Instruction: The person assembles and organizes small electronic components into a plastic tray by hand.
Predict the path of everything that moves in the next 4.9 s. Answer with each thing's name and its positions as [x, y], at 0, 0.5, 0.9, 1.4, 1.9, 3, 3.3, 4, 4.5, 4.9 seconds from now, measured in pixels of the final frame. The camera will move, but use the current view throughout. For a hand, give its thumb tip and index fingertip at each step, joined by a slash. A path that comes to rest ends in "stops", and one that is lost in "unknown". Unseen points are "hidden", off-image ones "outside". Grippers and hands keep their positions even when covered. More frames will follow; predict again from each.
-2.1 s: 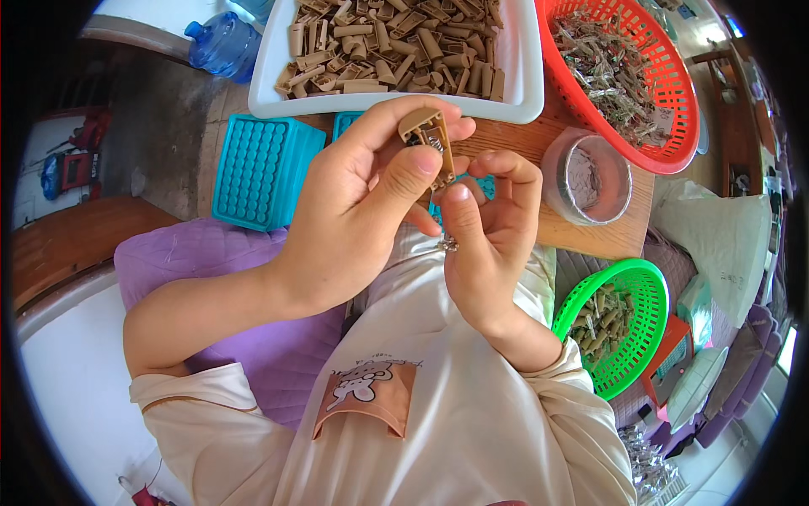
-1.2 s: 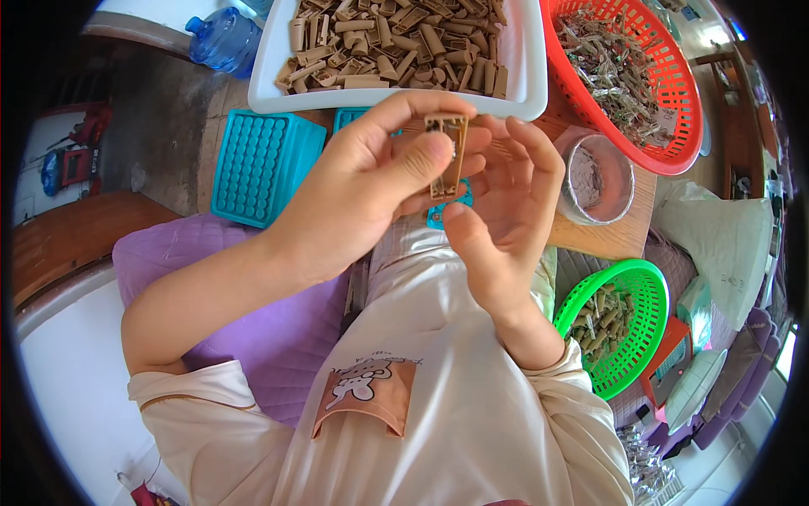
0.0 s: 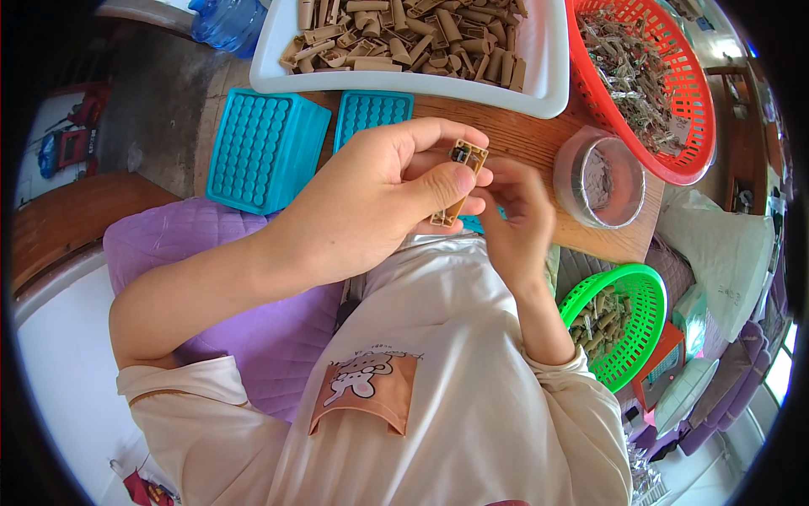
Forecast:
brown half-shell casing with light circuit: [459, 181] [464, 197] [461, 165] [460, 335] [459, 323] [460, 315] [467, 288] [472, 239] [462, 237] [470, 246]
empty teal plastic tray: [478, 215] [478, 215] [488, 201] [458, 183] [369, 143] stops
left hand: [477, 168]/[485, 150] [482, 205]/[486, 173] [454, 168]/[482, 169] [458, 350]/[464, 345] [455, 340]/[467, 329] [452, 335]/[462, 326] [469, 311]/[486, 303] [473, 262]/[486, 235] [463, 250]/[477, 233] [468, 264]/[487, 260]
right hand: [468, 195]/[474, 167] [473, 203]/[503, 202] [490, 232]/[501, 153] [478, 245]/[490, 149] [372, 174]/[398, 120] [425, 175]/[437, 143] [541, 190]/[538, 172] [514, 242]/[530, 233] [488, 250]/[492, 233] [536, 205]/[538, 189]

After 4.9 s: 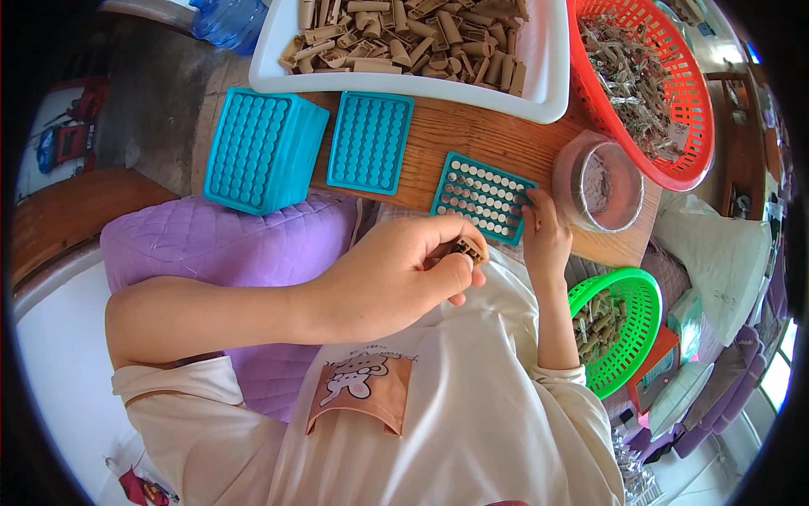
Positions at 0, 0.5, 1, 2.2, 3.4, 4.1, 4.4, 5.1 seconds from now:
brown half-shell casing with light circuit: [466, 250] [472, 247] [458, 246] [470, 254] [464, 151] [470, 147] [482, 194] [435, 125]
brown half-shell cover: hidden hidden hidden hidden [561, 146] [491, 156] [485, 172] [439, 103]
left hand: [465, 269]/[483, 264] [470, 265]/[482, 239] [458, 258]/[464, 240] [476, 270]/[483, 265] [461, 161]/[474, 112] [480, 184]/[483, 123] [510, 224]/[500, 147] [443, 102]/[459, 94]
right hand: [533, 209]/[535, 193] [503, 261]/[534, 256] [477, 254]/[489, 241] [427, 31]/[426, 8] [555, 175]/[563, 152] [452, 205]/[483, 182] [419, 212]/[461, 183] [551, 198]/[558, 166]

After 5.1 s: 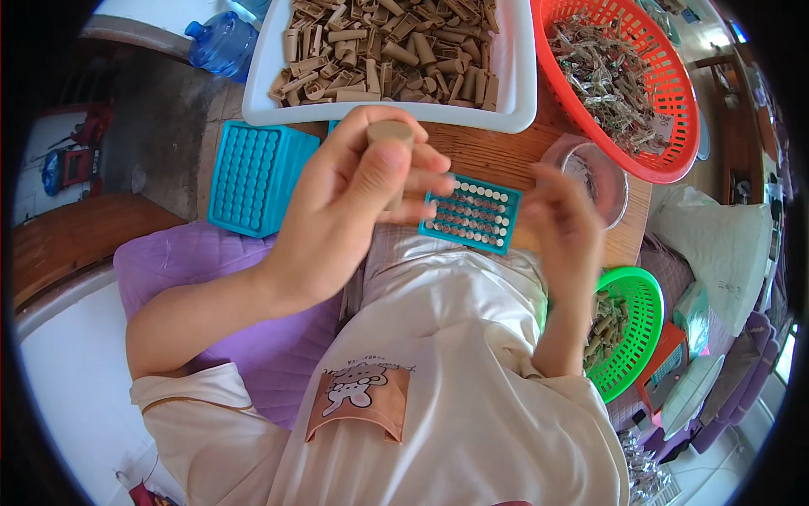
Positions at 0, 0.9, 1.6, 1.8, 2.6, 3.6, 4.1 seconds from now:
brown half-shell casing with light circuit: [391, 152] [434, 210] [432, 204] [434, 207] [438, 218] [435, 219] [430, 236]
brown half-shell cover: [392, 132] [440, 204] [438, 201] [441, 204] [445, 216] [443, 217] [436, 234]
small clear plastic tab: hidden [586, 181] [559, 176] [572, 166] [467, 201] [459, 197] hidden
left hand: [386, 133]/[416, 119] [439, 201]/[463, 198] [416, 166]/[448, 185] [421, 173]/[454, 189] [437, 189]/[458, 190] [439, 193]/[462, 191] [434, 208]/[453, 215]
right hand: [528, 206]/[532, 173] [592, 177]/[589, 174] [570, 184]/[568, 175] [579, 172]/[575, 157] [472, 201]/[478, 198] [468, 201]/[474, 197] [455, 215]/[456, 215]

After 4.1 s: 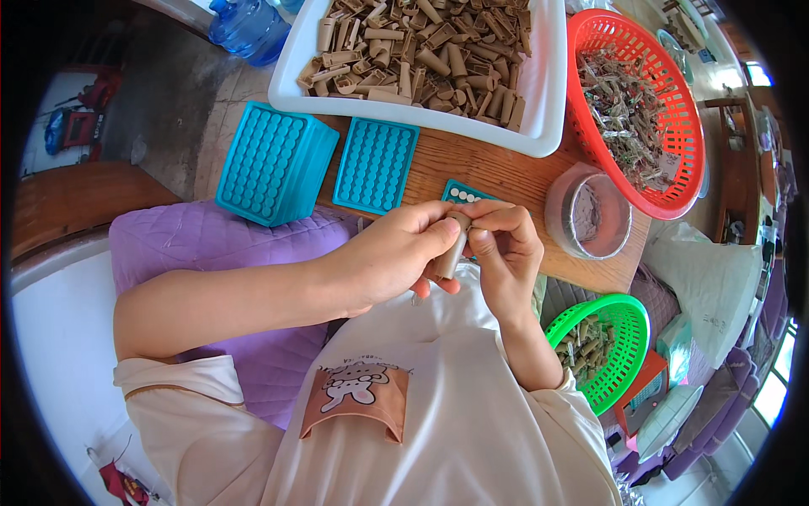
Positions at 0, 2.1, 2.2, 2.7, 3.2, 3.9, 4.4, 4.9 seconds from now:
brown half-shell casing: hidden hidden hidden hidden [455, 185] [520, 273] [437, 294] [476, 271]
small wire light module: hidden hidden hidden hidden [702, 155] [564, 279] [480, 288] [501, 274]
left hand: [458, 219]/[471, 228] [431, 71]/[436, 57] [416, 77]/[418, 66] [410, 54]/[415, 45] [436, 180]/[467, 188] [562, 292]/[559, 264] [476, 299]/[478, 275] [478, 285]/[480, 246]
right hand: [476, 228]/[476, 229] [626, 289]/[626, 271] [647, 234]/[649, 219] [634, 159]/[635, 147] [734, 158]/[738, 136] [562, 280]/[579, 282] [486, 296]/[493, 285] [503, 280]/[512, 273]

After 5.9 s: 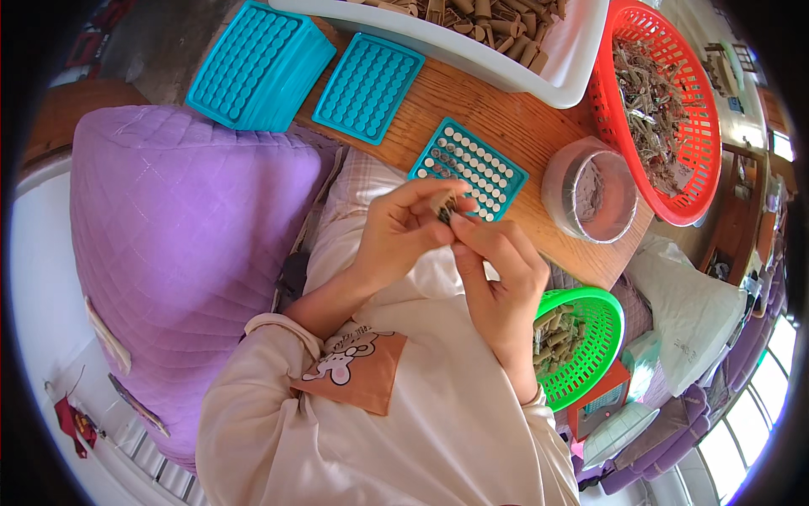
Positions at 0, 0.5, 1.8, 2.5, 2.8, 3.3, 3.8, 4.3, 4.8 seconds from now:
brown half-shell casing: [446, 207] [450, 201] [441, 196] [443, 201] [453, 212] [445, 214] [463, 223] [463, 232] [461, 231]
small wire light module: [447, 213] [453, 201] [443, 194] [446, 195] [454, 201] [446, 204] [466, 213] stops
left hand: [454, 237]/[459, 186] [440, 204]/[450, 163] [439, 189]/[452, 169] [442, 192]/[454, 171] [455, 210]/[466, 184] [446, 201]/[460, 192] [462, 221]/[478, 198] [470, 231]/[483, 214] [468, 222]/[482, 213]
right hand: [463, 240]/[464, 225] [475, 229]/[488, 204] [508, 205]/[513, 191] [509, 189]/[511, 184] [473, 207]/[477, 197] [507, 203]/[510, 191] [486, 219]/[491, 214] [480, 230]/[484, 223] [488, 229]/[492, 218]

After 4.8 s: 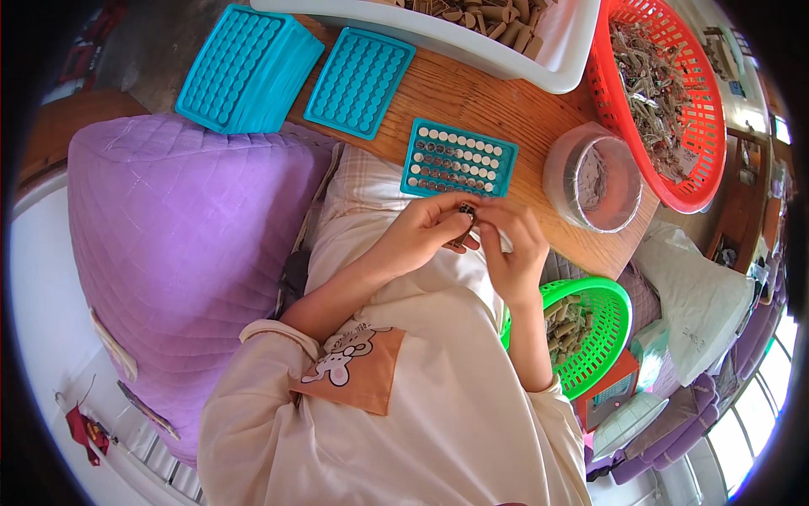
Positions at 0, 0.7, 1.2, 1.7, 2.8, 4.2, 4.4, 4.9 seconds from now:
brown half-shell casing: [461, 224] [458, 219] [465, 226] [460, 240] [446, 218] [455, 191] [458, 199] [395, 153]
small wire light module: [465, 211] [463, 206] [467, 216] [461, 237] [449, 208] hidden hidden hidden
brown half-shell cover: hidden hidden hidden hidden hidden [467, 191] [460, 187] [401, 148]
left hand: [468, 215]/[483, 205] [463, 213]/[478, 199] [469, 225]/[481, 208] [461, 246]/[480, 233] [452, 216]/[469, 201] [469, 210]/[472, 166] [470, 211]/[472, 177] [382, 152]/[406, 125]
right hand: [490, 222]/[493, 210] [504, 211]/[512, 205] [479, 226]/[486, 218] [478, 225]/[476, 186] outside [460, 211]/[476, 190] [446, 216]/[450, 197] [563, 196]/[573, 169]

